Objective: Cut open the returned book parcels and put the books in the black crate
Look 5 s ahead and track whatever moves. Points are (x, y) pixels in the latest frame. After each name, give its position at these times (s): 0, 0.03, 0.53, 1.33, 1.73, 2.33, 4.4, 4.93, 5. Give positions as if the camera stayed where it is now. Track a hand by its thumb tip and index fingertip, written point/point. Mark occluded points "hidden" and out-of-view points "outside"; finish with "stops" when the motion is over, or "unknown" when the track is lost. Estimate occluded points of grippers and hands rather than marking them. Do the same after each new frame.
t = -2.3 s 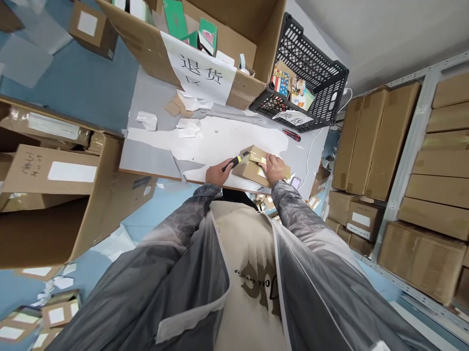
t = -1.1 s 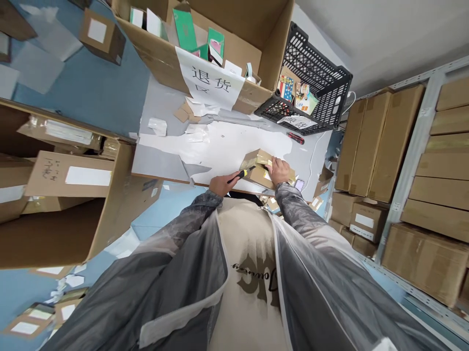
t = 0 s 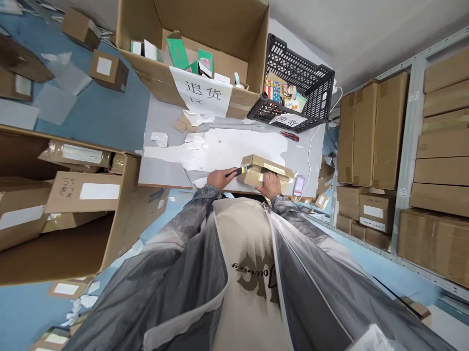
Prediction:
small brown cardboard parcel: (265, 174) (265, 174) (267, 167) (269, 172) (266, 171) (264, 175) (264, 183) (265, 172) (266, 173)
left hand: (233, 174)/(236, 168) (234, 174)/(236, 168) (234, 183)/(237, 178) (234, 178)/(234, 175) (234, 172)/(232, 170) (237, 176)/(238, 171) (240, 176)/(235, 179) (246, 180)/(239, 183) (247, 181)/(239, 184)
right hand: (254, 186)/(262, 176) (255, 186)/(262, 177) (259, 182)/(264, 171) (259, 170)/(263, 179) (258, 169)/(263, 157) (261, 171)/(264, 162) unknown

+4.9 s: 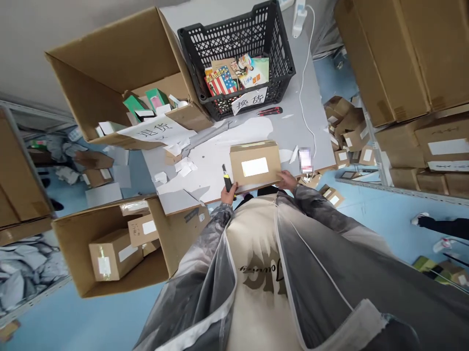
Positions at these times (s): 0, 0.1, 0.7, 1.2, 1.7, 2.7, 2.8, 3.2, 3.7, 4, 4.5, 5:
small brown cardboard parcel: (256, 165) (257, 165) (254, 156) (251, 145) (249, 147) (248, 145) (249, 145) (249, 146) (248, 146) (249, 146) (249, 145) (247, 153)
black and yellow utility knife: (226, 178) (231, 178) (222, 158) (245, 142) (252, 146) (221, 166) (222, 167) (219, 167) (222, 165) (222, 163) (227, 177) (221, 174)
left hand: (238, 181)/(236, 186) (239, 182)/(236, 186) (230, 161)/(228, 166) (245, 148)/(240, 140) (246, 149)/(252, 142) (221, 168)/(221, 162) (222, 168)/(222, 164) (212, 170)/(216, 168) (218, 167)/(220, 164) (217, 165)/(219, 163) (224, 179)/(224, 175) (220, 178)/(219, 173)
right hand: (275, 173)/(278, 174) (274, 171)/(279, 172) (268, 140)/(271, 148) (265, 144)/(265, 144) (262, 146)/(264, 151) (243, 149)/(237, 136) (244, 149)/(238, 136) (245, 146)/(242, 134) (245, 146)/(242, 132) (245, 148)/(242, 133) (244, 143)/(242, 130) (247, 132)/(253, 131)

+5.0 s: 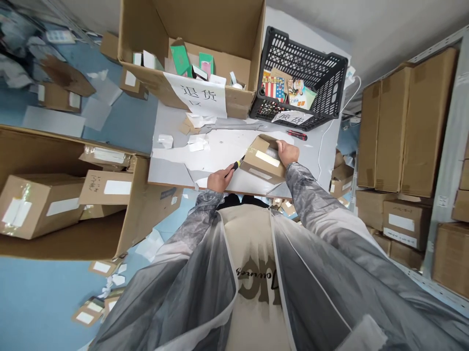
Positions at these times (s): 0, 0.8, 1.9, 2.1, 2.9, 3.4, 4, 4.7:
small brown cardboard parcel: (265, 159) hidden (257, 167) (258, 168) (254, 172) (267, 171) (268, 173) (262, 165)
black and yellow utility knife: (234, 167) (229, 162) (229, 171) (229, 168) (225, 185) (227, 180) (231, 178) (210, 167)
left hand: (232, 170)/(231, 165) (224, 164)/(225, 160) (227, 174)/(228, 169) (226, 172)/(227, 167) (223, 190)/(223, 183) (224, 184)/(225, 178) (234, 179)/(232, 172) (216, 175)/(207, 164)

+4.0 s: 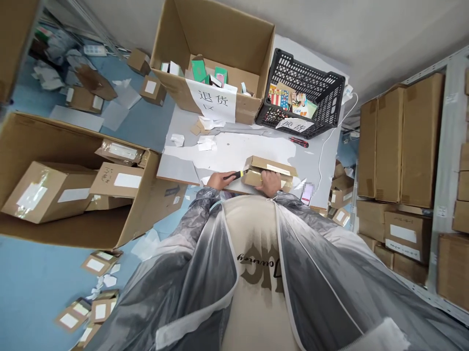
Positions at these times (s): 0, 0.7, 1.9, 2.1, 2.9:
small brown cardboard parcel: (270, 175) (265, 166) (263, 160) (258, 161) (235, 139)
black and yellow utility knife: (235, 175) (215, 166) (224, 164) stops
translucent white wrapping sheet: hidden hidden (269, 161) (269, 161) (229, 138)
left hand: (237, 177)/(236, 171) (220, 174)/(213, 164) (251, 166)/(234, 147) (245, 162)/(229, 146) (207, 139)/(208, 134)
right hand: (256, 184)/(261, 176) (269, 177)/(269, 180) (277, 165)/(278, 168) unknown

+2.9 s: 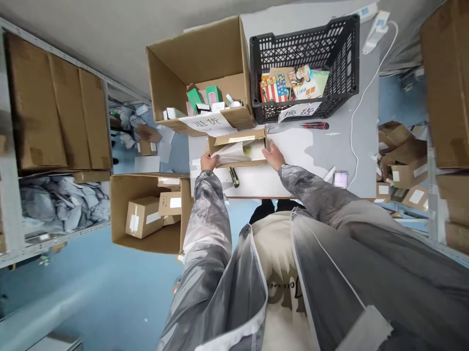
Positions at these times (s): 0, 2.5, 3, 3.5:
translucent white wrapping sheet: (230, 153) (308, 173) stops
left hand: (216, 157)/(216, 152) (252, 158)/(245, 150) (249, 165)/(249, 158) unknown
right hand: (265, 148)/(266, 143) (258, 162)/(263, 161) (259, 165)/(265, 158) (259, 157)/(261, 155)

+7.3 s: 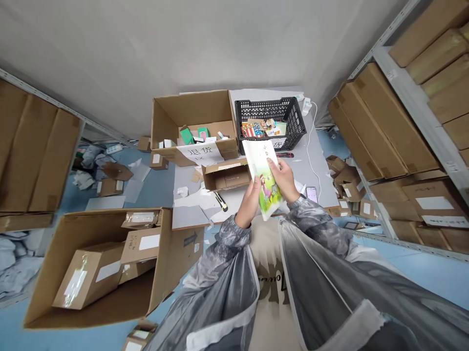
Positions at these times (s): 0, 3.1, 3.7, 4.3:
white and green illustrated book: (264, 177) (251, 149) (265, 143) (266, 128)
left hand: (261, 177)/(266, 173) (244, 147)/(246, 153) (256, 142)/(247, 138) (251, 126)/(253, 120)
right hand: (268, 158)/(268, 163) (268, 136)/(255, 145) (278, 137)/(276, 139) (300, 126)/(291, 117)

